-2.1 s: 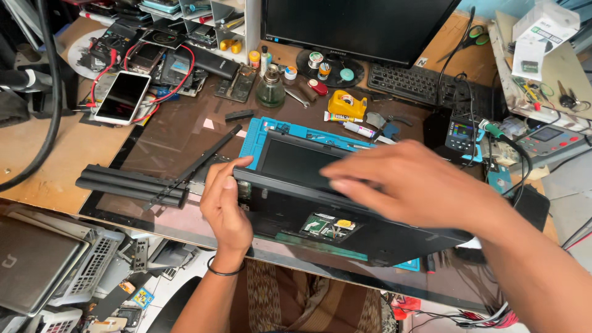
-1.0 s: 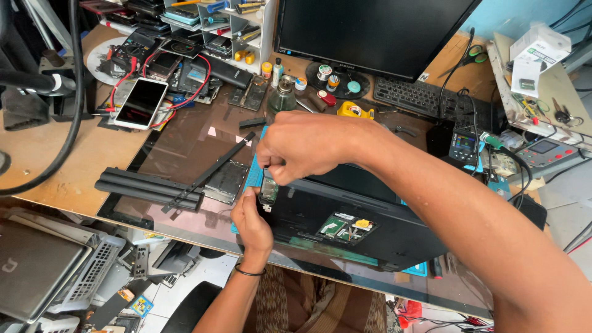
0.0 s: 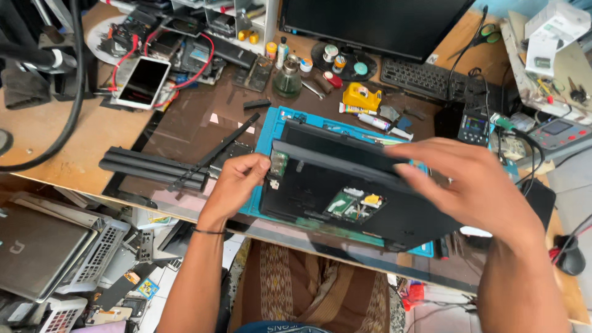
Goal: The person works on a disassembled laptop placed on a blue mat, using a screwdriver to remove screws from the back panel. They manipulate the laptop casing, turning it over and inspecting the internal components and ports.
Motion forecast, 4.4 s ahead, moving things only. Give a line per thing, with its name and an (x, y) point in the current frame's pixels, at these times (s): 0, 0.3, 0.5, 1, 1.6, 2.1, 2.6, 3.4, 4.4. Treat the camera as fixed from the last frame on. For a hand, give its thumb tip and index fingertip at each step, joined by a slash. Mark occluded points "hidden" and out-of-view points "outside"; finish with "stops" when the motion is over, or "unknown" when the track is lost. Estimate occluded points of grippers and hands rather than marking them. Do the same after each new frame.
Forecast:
black laptop: (356, 197) (362, 201) (363, 199) (364, 197) (365, 188) (355, 192) (349, 190) (366, 202) (368, 192)
left hand: (267, 161)/(263, 178) (268, 155)/(246, 174) (268, 155)/(246, 175) (266, 157)/(247, 178) (259, 176)/(267, 178) (262, 180)/(267, 166) (269, 184)/(273, 168) (319, 173)/(311, 147) (395, 180)/(409, 146)
right hand: (401, 171)/(389, 155) (466, 220)/(497, 188) (452, 225)/(460, 204) (441, 234)/(438, 222) (420, 248)/(422, 239) (413, 249)/(414, 246) (413, 252)/(414, 250) (436, 242)/(440, 223) (456, 216)/(453, 196)

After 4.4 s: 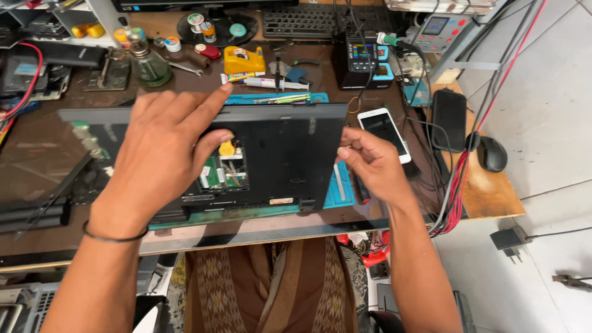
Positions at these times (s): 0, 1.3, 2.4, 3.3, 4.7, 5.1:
long screwdriver with red and black handle: (358, 185) (358, 185) (358, 185) (358, 185) (376, 161) (390, 162)
left hand: (229, 135)/(228, 87) (232, 121)/(224, 79) (232, 121)/(224, 79) (232, 123)/(225, 80) (294, 137)/(285, 83) (352, 171)/(353, 165)
right hand: (341, 152)/(334, 131) (342, 144)/(338, 129) (343, 148)/(339, 138) (339, 151)/(332, 133) (386, 173)/(400, 173) (404, 169)/(418, 166)

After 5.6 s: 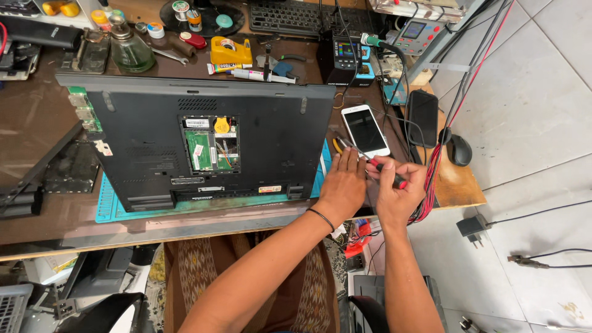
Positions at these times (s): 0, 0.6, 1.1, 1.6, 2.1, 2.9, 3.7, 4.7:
long screwdriver with red and black handle: (374, 164) (418, 232) (365, 242) (355, 238) (360, 190) (331, 135) (337, 113) (341, 108)
left hand: (369, 183)/(362, 158) (319, 190)/(318, 197) (278, 101)/(281, 75) (291, 111)/(288, 69) (305, 91)/(304, 69) (297, 91)/(296, 74) (289, 99)/(287, 90) (287, 103)/(287, 91)
right hand: (390, 160)/(396, 169) (445, 259)/(478, 285) (387, 286)/(401, 292) (367, 279)/(383, 287) (370, 207)/(379, 200) (339, 138)/(348, 130) (340, 104)/(351, 86) (342, 98)/(353, 91)

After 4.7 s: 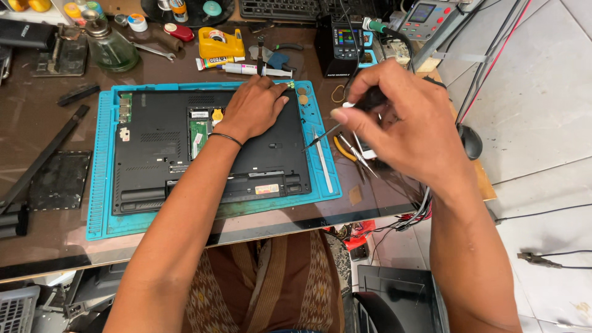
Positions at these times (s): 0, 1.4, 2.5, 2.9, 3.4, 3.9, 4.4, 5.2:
long screwdriver with red and black handle: (344, 118) (384, 121) (349, 136) (339, 143) (313, 161) stops
left hand: (285, 99)/(284, 85) (282, 137)/(289, 130) (214, 87)/(219, 88) (216, 118)/(218, 111) (178, 209)/(144, 156) (178, 204)/(134, 160) (171, 200)/(137, 171) (136, 164)/(113, 136)
right hand: (345, 106)/(358, 98) (430, 102)/(450, 103) (355, 154)/(359, 163) (342, 162)/(344, 162) (299, 200)/(306, 165) (289, 195)/(297, 163) (292, 193)/(297, 165) (276, 129)/(303, 135)

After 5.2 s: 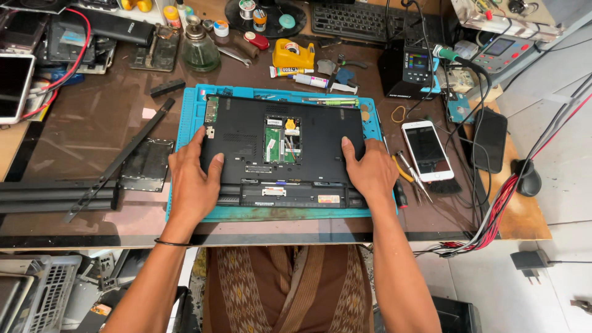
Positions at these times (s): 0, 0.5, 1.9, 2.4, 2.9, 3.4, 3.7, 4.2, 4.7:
black laptop: (282, 153) (284, 148) (283, 177) stops
left hand: (217, 159)/(201, 131) (215, 160)/(216, 137) (239, 198)/(238, 178) stops
right hand: (343, 141)/(363, 149) (356, 140)/(370, 141) (286, 206)/(289, 197) (283, 204)/(283, 202) (281, 205)/(281, 203) (281, 205)/(281, 198) (281, 203)/(280, 196) (281, 206)/(282, 207) (279, 208)/(282, 209)

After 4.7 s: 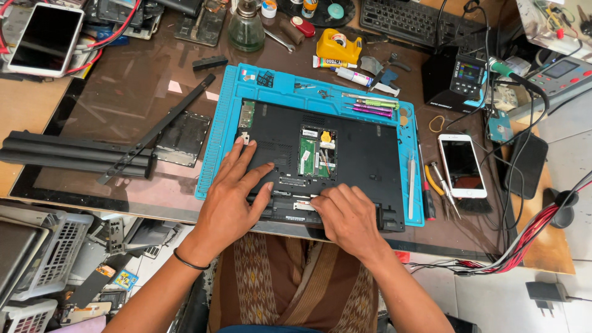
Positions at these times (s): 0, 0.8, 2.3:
right hand: (313, 202)/(315, 204) (319, 201)/(320, 194) (340, 204)/(336, 198)

